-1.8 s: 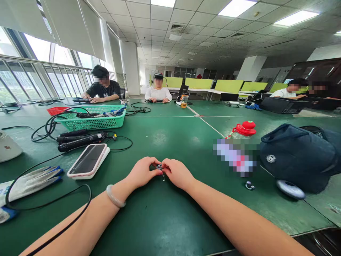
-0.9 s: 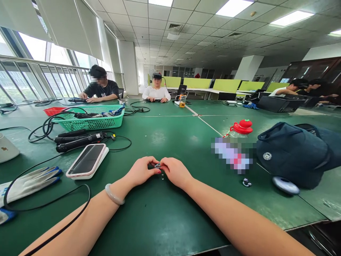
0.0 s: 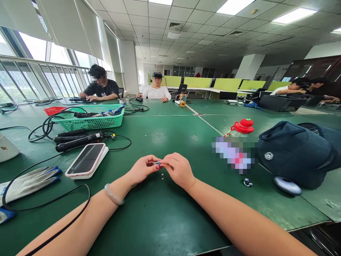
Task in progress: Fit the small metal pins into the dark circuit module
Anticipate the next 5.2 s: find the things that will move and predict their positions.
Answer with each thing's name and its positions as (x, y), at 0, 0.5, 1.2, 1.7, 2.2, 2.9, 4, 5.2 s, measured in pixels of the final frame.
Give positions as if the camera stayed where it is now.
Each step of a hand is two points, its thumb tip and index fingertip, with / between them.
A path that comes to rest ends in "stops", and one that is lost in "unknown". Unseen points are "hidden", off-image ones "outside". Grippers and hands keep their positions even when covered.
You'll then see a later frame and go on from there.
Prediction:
small metal pin: (163, 176) (163, 176) (162, 174) (162, 172) (163, 171) (164, 167) hidden hidden
left hand: (163, 167)/(162, 164) (161, 165)/(161, 165) (159, 160)/(159, 159) (160, 163)/(160, 162) (160, 167)/(161, 163) (161, 169)/(163, 165) (163, 172)/(162, 168) (132, 157)/(135, 156)
right hand: (162, 163)/(159, 164) (164, 163)/(158, 163) (160, 178)/(159, 169) (165, 172)/(162, 173) (167, 169)/(163, 173) (165, 168)/(165, 171) (164, 165)/(163, 168) (165, 159)/(168, 165)

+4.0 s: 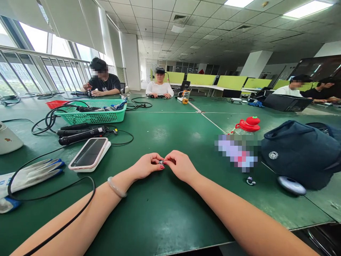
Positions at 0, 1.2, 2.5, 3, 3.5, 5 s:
left hand: (165, 168)/(164, 164) (134, 152)/(137, 151) (140, 149)/(142, 149) (163, 156)/(165, 156) (160, 154)/(162, 155) (163, 166)/(168, 153)
right hand: (166, 161)/(165, 164) (167, 155)/(170, 161) (164, 164)/(164, 166) (160, 172)/(160, 165) (164, 168)/(162, 168) (165, 161)/(166, 164)

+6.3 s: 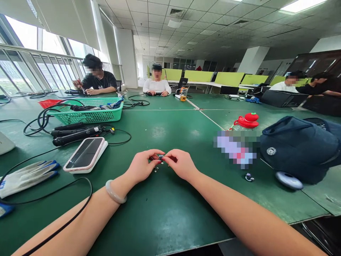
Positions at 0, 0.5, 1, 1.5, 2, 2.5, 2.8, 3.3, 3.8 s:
dark circuit module: (160, 157) (160, 156) (159, 160) (151, 158) (154, 156) (158, 158) (156, 157) (159, 160) (159, 161)
left hand: (160, 160)/(164, 154) (161, 161)/(164, 153) (162, 166)/(168, 156) (152, 158)/(156, 159) (157, 157)/(161, 157) (162, 160)/(165, 159) (158, 157)/(162, 155) (164, 165)/(163, 161) (164, 165)/(165, 160)
right hand: (163, 157)/(165, 161) (163, 158)/(164, 160) (162, 162)/(163, 165) (171, 168)/(168, 163) (164, 166)/(160, 160) (164, 164)/(165, 166) (166, 162)/(165, 165) (163, 160)/(161, 161) (163, 160)/(164, 160)

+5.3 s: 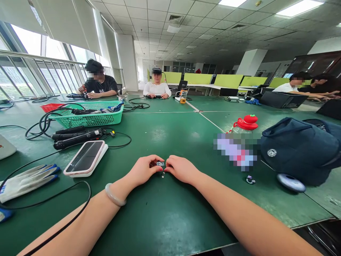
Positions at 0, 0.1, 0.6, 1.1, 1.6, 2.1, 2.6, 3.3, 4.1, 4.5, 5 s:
right hand: (165, 169)/(168, 170) (167, 165)/(167, 169) (168, 168)/(169, 170) (165, 164)/(163, 168) (165, 164)/(165, 165) (162, 172)/(161, 175) (166, 168)/(161, 169) (166, 170)/(162, 172) (167, 165)/(166, 167) (167, 164)/(165, 167) (166, 163)/(161, 162)

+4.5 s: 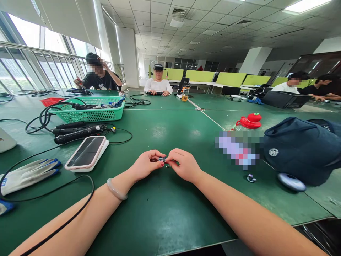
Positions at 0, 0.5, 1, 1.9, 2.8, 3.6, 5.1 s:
small metal pin: (167, 166) (167, 166) (167, 164) (167, 159) hidden hidden (166, 172)
left hand: (165, 164)/(165, 159) (165, 159)/(164, 156) (164, 159)/(163, 155) (165, 165)/(165, 161) (164, 158)/(167, 154) (128, 150)/(132, 148) (161, 157)/(161, 156)
right hand: (169, 161)/(166, 163) (167, 160)/(162, 159) (168, 170)/(168, 169) (170, 157)/(169, 160) (163, 161)/(164, 159) (165, 159)/(166, 160) (164, 166)/(160, 157)

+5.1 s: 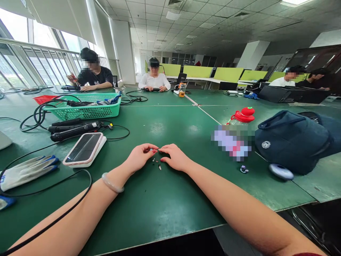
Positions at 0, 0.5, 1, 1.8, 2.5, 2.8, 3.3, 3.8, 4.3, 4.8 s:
left hand: (157, 150)/(158, 149) (155, 150)/(157, 149) (156, 151)/(159, 148) (158, 155)/(163, 148) (158, 156)/(163, 143) (159, 158)/(164, 139) (153, 152)/(157, 148) (157, 155)/(158, 152) (158, 157)/(157, 154) (156, 155)/(155, 151)
right hand: (161, 159)/(157, 151) (158, 168)/(155, 162) (163, 154)/(161, 153) (163, 153)/(163, 151) (164, 153)/(160, 149) (164, 153)/(160, 147) (161, 158)/(159, 158) (160, 157)/(159, 158) (161, 158)/(160, 161) (161, 162)/(161, 164)

